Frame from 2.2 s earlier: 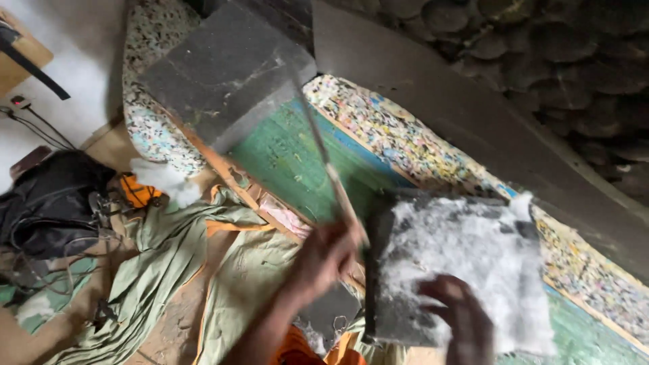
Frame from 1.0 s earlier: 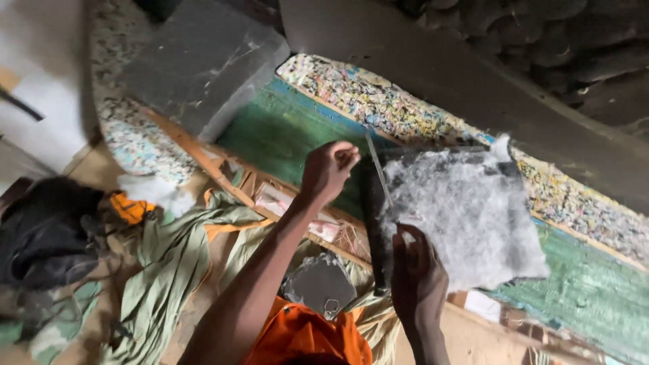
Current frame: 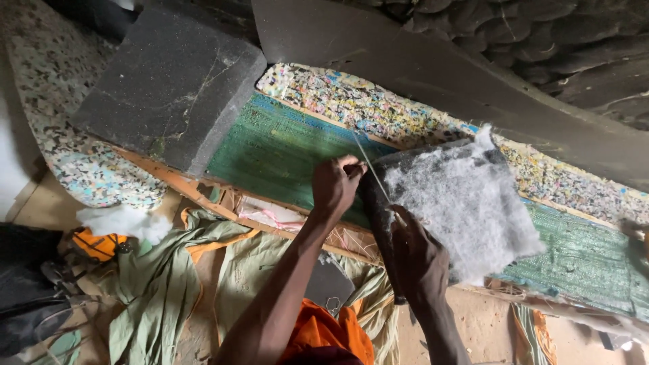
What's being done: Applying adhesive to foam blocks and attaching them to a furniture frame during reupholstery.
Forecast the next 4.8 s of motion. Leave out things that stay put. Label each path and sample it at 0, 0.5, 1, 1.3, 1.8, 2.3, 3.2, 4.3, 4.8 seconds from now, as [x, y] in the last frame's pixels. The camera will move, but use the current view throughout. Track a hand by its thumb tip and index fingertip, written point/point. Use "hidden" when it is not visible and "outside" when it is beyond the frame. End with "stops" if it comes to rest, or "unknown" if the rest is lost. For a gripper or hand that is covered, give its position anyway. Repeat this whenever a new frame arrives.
long thin knife: [374, 175] [372, 172] [371, 161] [367, 165] [371, 182] [371, 202] [366, 183] [366, 192] [369, 197]
left hand: [365, 167]/[360, 167] [360, 168]/[359, 163] [360, 169]/[357, 166] [358, 170]/[359, 167] [356, 165]/[355, 160] [349, 165]/[353, 161] [352, 161]/[362, 157] [349, 163]/[366, 159] [347, 167]/[366, 164]
right hand: [398, 226]/[396, 208] [389, 229]/[390, 213] [395, 221]/[395, 208] [377, 221]/[384, 202] [383, 238]/[387, 216] [393, 258]/[384, 227] [377, 241]/[382, 219] [375, 240]/[378, 214] [381, 250]/[384, 224]

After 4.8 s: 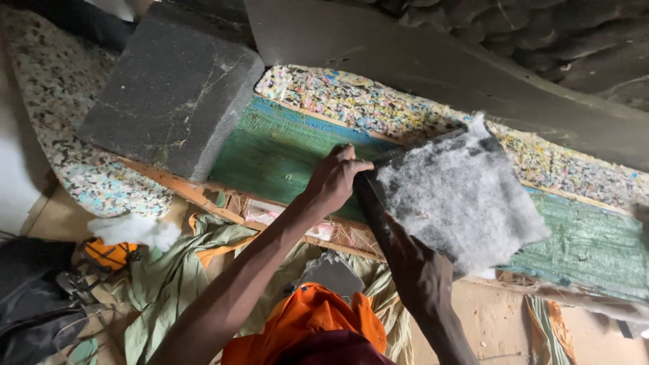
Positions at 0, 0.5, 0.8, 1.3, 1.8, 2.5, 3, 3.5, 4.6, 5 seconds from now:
long thin knife: [373, 193] [378, 205] [395, 232] [399, 235] [388, 219] [405, 250] [397, 237] [384, 216] [379, 217] [381, 221]
dark foam block with white fibre backing: [454, 199] [457, 201] [462, 206] [462, 210] [462, 207] [454, 205] [456, 202] [451, 197] stops
left hand: [349, 164]/[369, 160] [345, 175]/[370, 169] [348, 179]/[373, 171] [368, 180]/[361, 191] [361, 186]/[370, 180] [358, 179]/[366, 178] [368, 170]/[361, 168] [356, 177]/[362, 166] [349, 174]/[363, 159] [346, 177]/[362, 157]
right hand: [388, 244]/[389, 219] [397, 257]/[395, 230] [431, 299]/[421, 270] [430, 297]/[424, 270] [412, 266]/[406, 240] [433, 298]/[422, 271] [416, 286]/[409, 257] [403, 263]/[398, 238] [395, 261]/[389, 235] [397, 264]/[392, 239]

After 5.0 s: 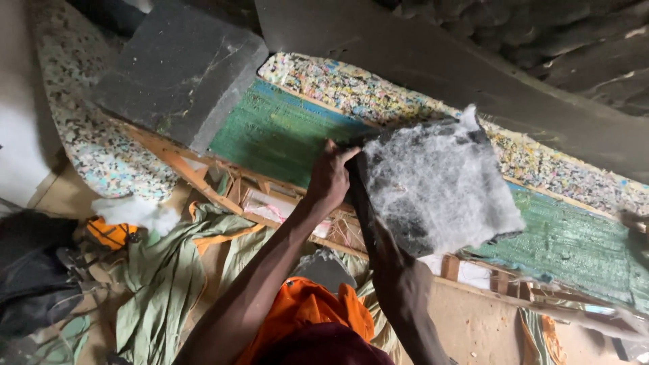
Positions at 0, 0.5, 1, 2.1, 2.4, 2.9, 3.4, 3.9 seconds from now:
long thin knife: [370, 203] [369, 211] [373, 221] [365, 217] [366, 226] [366, 231] [370, 236] [372, 245]
right hand: [382, 244]/[380, 221] [382, 265]/[379, 233] [382, 273]/[381, 246] [370, 271]/[371, 233] [370, 283]/[372, 244] [377, 293]/[373, 259] [373, 293]/[375, 258] [376, 293]/[375, 292]

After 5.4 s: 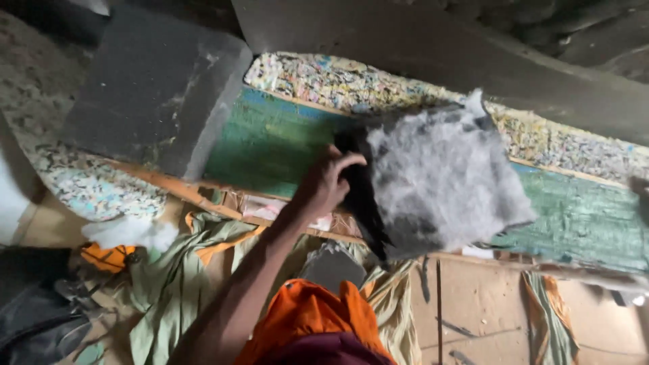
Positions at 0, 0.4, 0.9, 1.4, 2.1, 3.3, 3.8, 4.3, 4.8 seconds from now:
long thin knife: [439, 309] [377, 209] [376, 183] [375, 194] [373, 202] [451, 321] [440, 257] [422, 153] [423, 149]
dark foam block with white fibre backing: [444, 179] [448, 173] [455, 167] [454, 168] [454, 166] [432, 176] stops
thin dark foam strip: hidden hidden hidden [356, 188] [355, 192] [250, 181] [255, 186] [230, 127] [211, 215]
left hand: [345, 177]/[364, 159] [350, 148]/[343, 137] [358, 139]/[354, 135] [349, 151]/[368, 141] [337, 156]/[367, 135] [294, 131]/[324, 116] [292, 143]/[311, 119] [236, 133]/[257, 110] [310, 154]/[315, 146]
right hand: [332, 293]/[343, 297] [396, 264]/[399, 252] [377, 212]/[387, 214] [375, 222]/[387, 224] [378, 236]/[383, 225] [310, 343]/[311, 340] [456, 260]/[449, 254] [407, 190]/[404, 222] [406, 185]/[401, 220]

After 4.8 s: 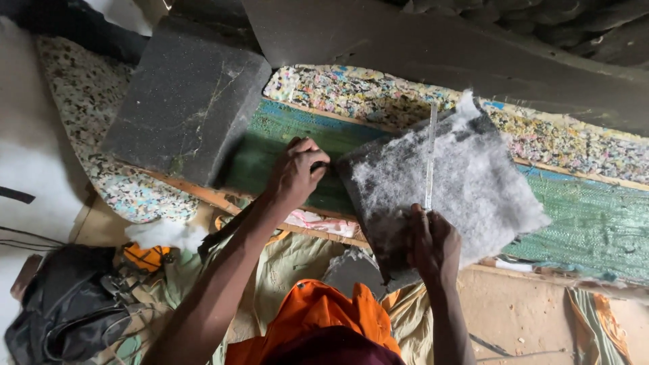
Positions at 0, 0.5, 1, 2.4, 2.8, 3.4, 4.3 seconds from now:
long thin knife: [431, 167] [429, 165] [459, 169] [600, 213] hidden hidden hidden
dark foam block with white fibre backing: [440, 193] [440, 193] [440, 193] [493, 207] [564, 234] outside outside
thin dark foam strip: [233, 225] [304, 238] [329, 243] stops
left hand: [320, 170]/[325, 162] [287, 168]/[279, 175] [238, 200]/[229, 198] [446, 293]/[470, 275] [551, 350]/[583, 350] outside outside
right hand: [413, 204]/[410, 240] [416, 202]/[411, 237] [441, 208]/[430, 230] [630, 288]/[620, 280] [638, 193]/outside outside outside

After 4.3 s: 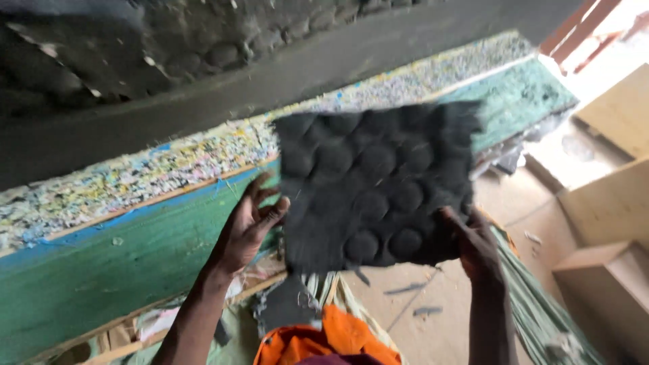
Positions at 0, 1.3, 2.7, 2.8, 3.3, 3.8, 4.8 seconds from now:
dark foam block with white fibre backing: [375, 188] [294, 194] [300, 191] [298, 192] [299, 197] [285, 200] [258, 195]
plastic bottle of yellow glue: hidden [404, 143] [430, 180] [430, 182] [441, 156] [435, 165] [425, 194]
left hand: [283, 204]/[270, 173] [296, 255]/[278, 249] [313, 243]/[305, 237] [314, 243]/[302, 237] [299, 263]/[302, 264] [288, 269]/[292, 293] [274, 267]/[281, 289]
right hand: [438, 204]/[441, 207] [436, 147]/[441, 143] [463, 169]/[457, 158] [464, 169]/[452, 159] [448, 151]/[441, 141] [441, 159]/[434, 150] [432, 199]/[427, 180]

